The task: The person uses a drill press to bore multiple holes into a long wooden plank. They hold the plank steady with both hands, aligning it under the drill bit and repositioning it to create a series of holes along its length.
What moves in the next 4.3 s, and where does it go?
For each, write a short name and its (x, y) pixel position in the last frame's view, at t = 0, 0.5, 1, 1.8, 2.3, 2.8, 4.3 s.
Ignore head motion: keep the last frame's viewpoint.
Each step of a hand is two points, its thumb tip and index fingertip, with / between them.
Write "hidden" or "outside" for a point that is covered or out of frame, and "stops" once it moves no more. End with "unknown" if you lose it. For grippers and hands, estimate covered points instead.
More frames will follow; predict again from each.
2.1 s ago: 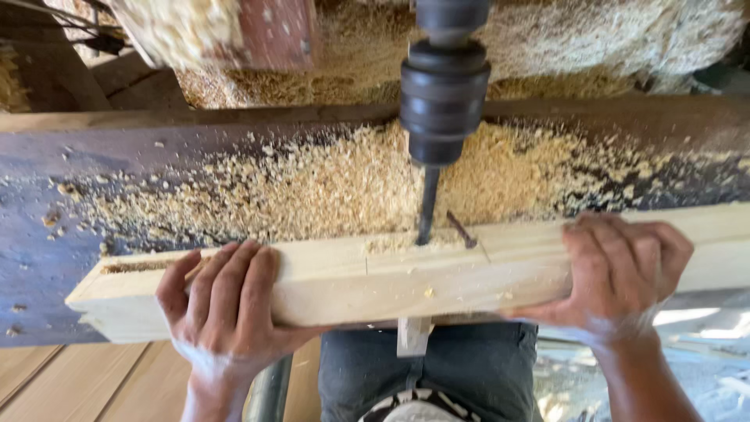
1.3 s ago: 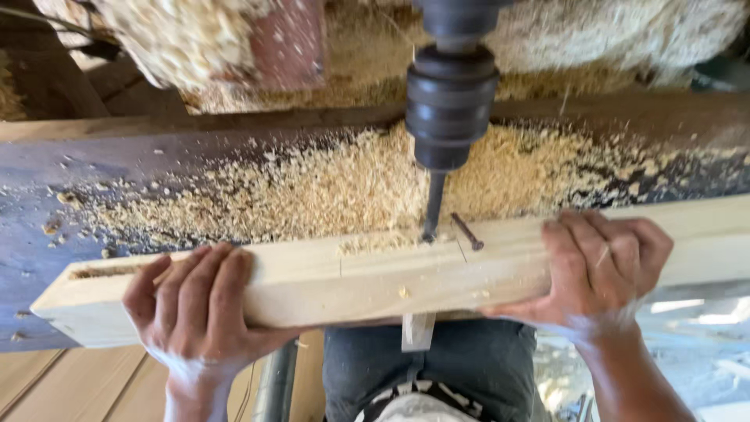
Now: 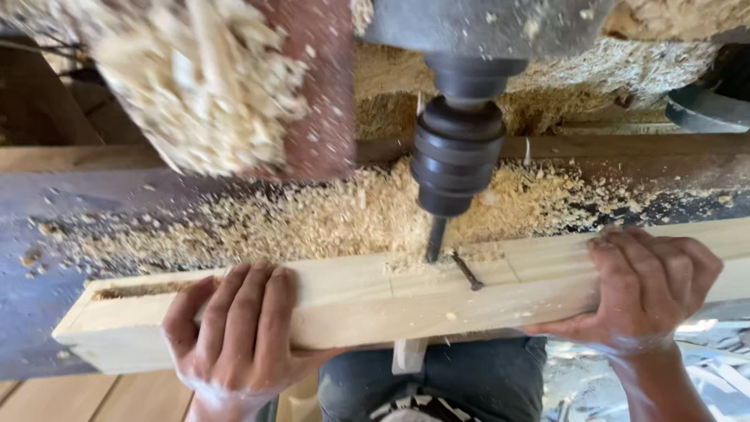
long pale wooden plank: (428, 293) (433, 296) (464, 305) (449, 297) (411, 299) (412, 291) (452, 277)
left hand: (356, 326)/(280, 280) (320, 331)/(232, 289) (390, 332)/(307, 284) (363, 323)/(276, 271) (324, 324)/(241, 278) (300, 324)/(213, 278) (364, 323)/(274, 262)
right hand: (527, 324)/(599, 256) (486, 327)/(550, 254) (536, 335)/(598, 269) (518, 327)/(584, 246) (482, 321)/(549, 250) (472, 322)/(535, 241) (518, 312)/(581, 237)

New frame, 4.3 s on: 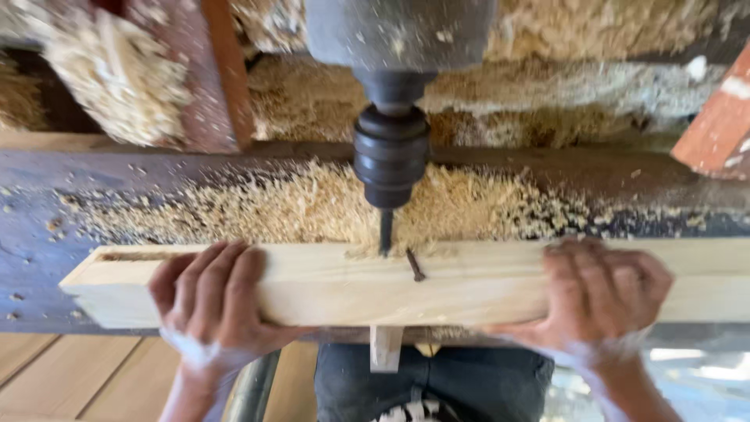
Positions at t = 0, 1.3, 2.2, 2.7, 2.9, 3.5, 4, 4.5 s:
long pale wooden plank: (416, 284) (409, 290) (399, 286) (423, 283) (441, 288) (411, 295) (460, 343) (477, 346)
left hand: (327, 323)/(250, 262) (318, 324)/(245, 271) (297, 316)/(221, 268) (334, 322)/(252, 262) (371, 327)/(291, 268) (292, 324)/(220, 274) (330, 366)/(297, 361) (329, 370)/(310, 371)
right hand: (486, 322)/(555, 250) (491, 324)/(557, 248) (463, 318)/(530, 245) (488, 313)/(557, 247) (526, 320)/(596, 251) (448, 327)/(516, 258) (481, 346)/(528, 336) (497, 338)/(521, 346)

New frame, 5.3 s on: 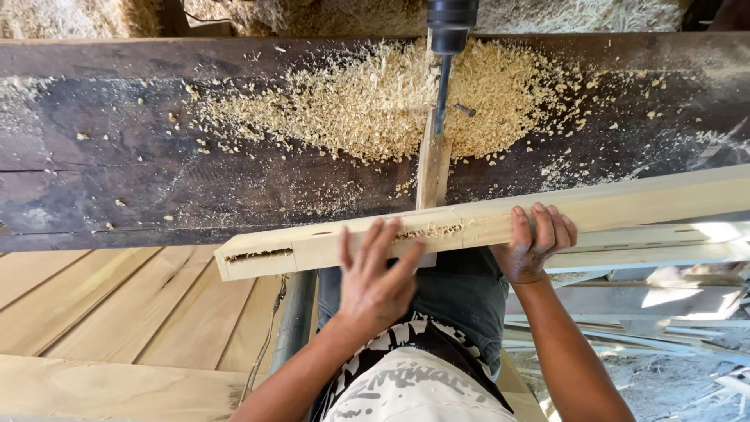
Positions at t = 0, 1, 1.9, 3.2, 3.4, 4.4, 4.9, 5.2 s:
long pale wooden plank: (486, 223) (398, 251) (449, 224) (451, 162) (370, 230) (392, 279) (397, 261) (388, 258)
left hand: (408, 269)/(422, 239) (312, 279)/(306, 238) (252, 281)/(232, 238) (432, 192)/(479, 152) (328, 222)/(338, 167) (355, 293)/(316, 261) (356, 274)/(311, 237) (357, 264)/(314, 235)
right hand: (494, 217)/(516, 213) (492, 217)/(515, 187) (533, 230)/(552, 181) (520, 303)/(544, 259) (523, 310)/(546, 273) (471, 298)/(522, 263) (473, 285)/(532, 247) (482, 280)/(534, 243)

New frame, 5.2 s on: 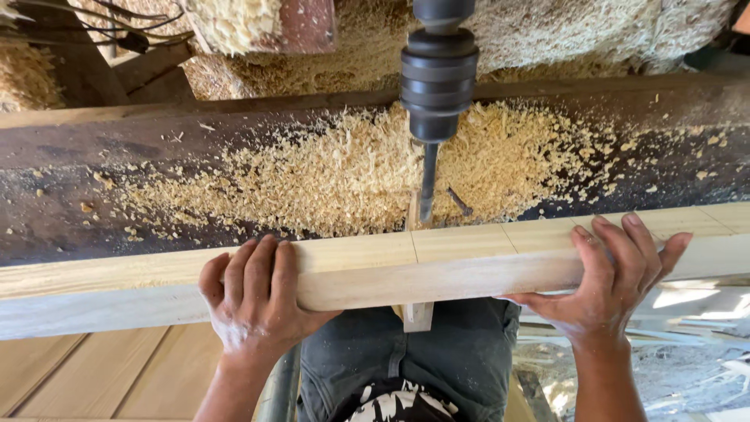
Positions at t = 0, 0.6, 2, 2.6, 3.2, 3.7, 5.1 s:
long pale wooden plank: (387, 268) (384, 261) (385, 246) (383, 236) (379, 240) (364, 276) (373, 256)
left hand: (347, 280)/(285, 247) (350, 275)/(286, 237) (349, 266)/(278, 223) (343, 253)/(275, 208) (342, 259)/(269, 218) (310, 291)/(248, 256) (275, 275)/(206, 248)
right hand: (507, 288)/(575, 241) (516, 291)/(593, 238) (522, 274)/(598, 219) (521, 263)/(597, 213) (513, 265)/(592, 204) (487, 300)/(555, 246) (470, 283)/(549, 226)

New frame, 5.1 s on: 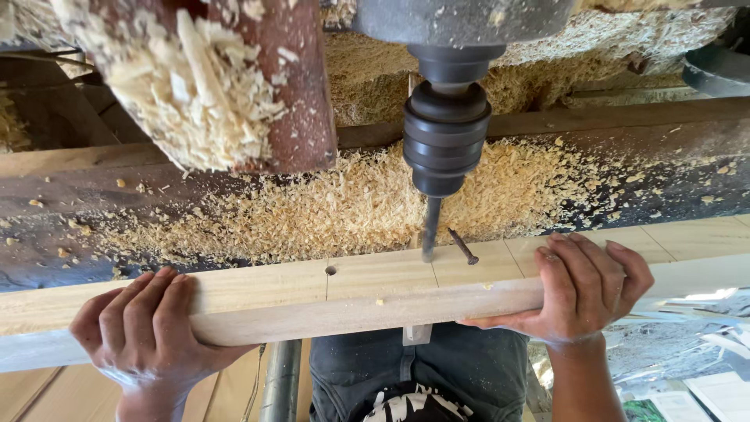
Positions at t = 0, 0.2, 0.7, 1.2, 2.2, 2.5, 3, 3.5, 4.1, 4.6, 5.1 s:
long pale wooden plank: (363, 293) (360, 293) (355, 283) (357, 278) (372, 298) (373, 295) (375, 293) (383, 295) (384, 298) (390, 291) (383, 285)
left hand: (262, 314)/(186, 290) (259, 315)/(180, 288) (249, 308)/(162, 279) (253, 308)/(165, 273) (319, 317)/(243, 284) (322, 306)/(254, 277) (327, 305)/(260, 278) (325, 307)/(259, 278) (329, 316)/(252, 278) (327, 313)/(245, 272) (331, 305)/(247, 269)
right hand: (462, 317)/(541, 262) (464, 319)/(542, 261) (464, 310)/(545, 249) (467, 295)/(541, 234) (486, 321)/(558, 268) (495, 318)/(572, 269) (510, 315)/(585, 264) (504, 320)/(581, 267) (511, 323)/(587, 265) (514, 319)/(594, 257) (516, 314)/(592, 252)

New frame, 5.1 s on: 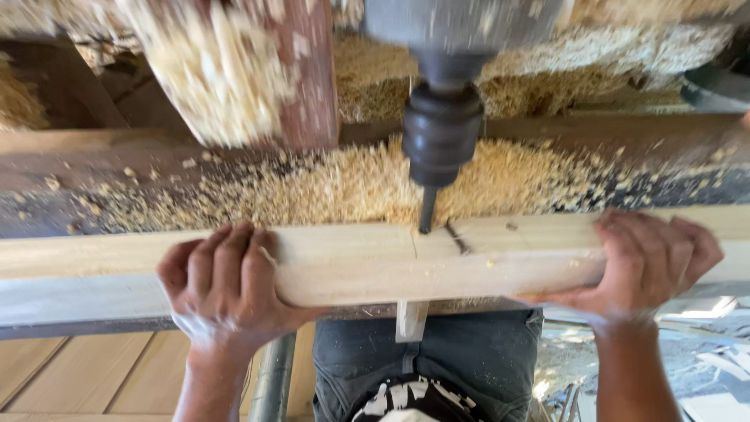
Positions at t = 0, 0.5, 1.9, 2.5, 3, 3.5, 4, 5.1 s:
right hand: (524, 295)/(601, 236) (512, 304)/(586, 246) (516, 296)/(590, 242) (515, 286)/(589, 230) (506, 301)/(581, 240) (500, 296)/(564, 244) (502, 294)/(576, 244) (512, 288)/(582, 232)

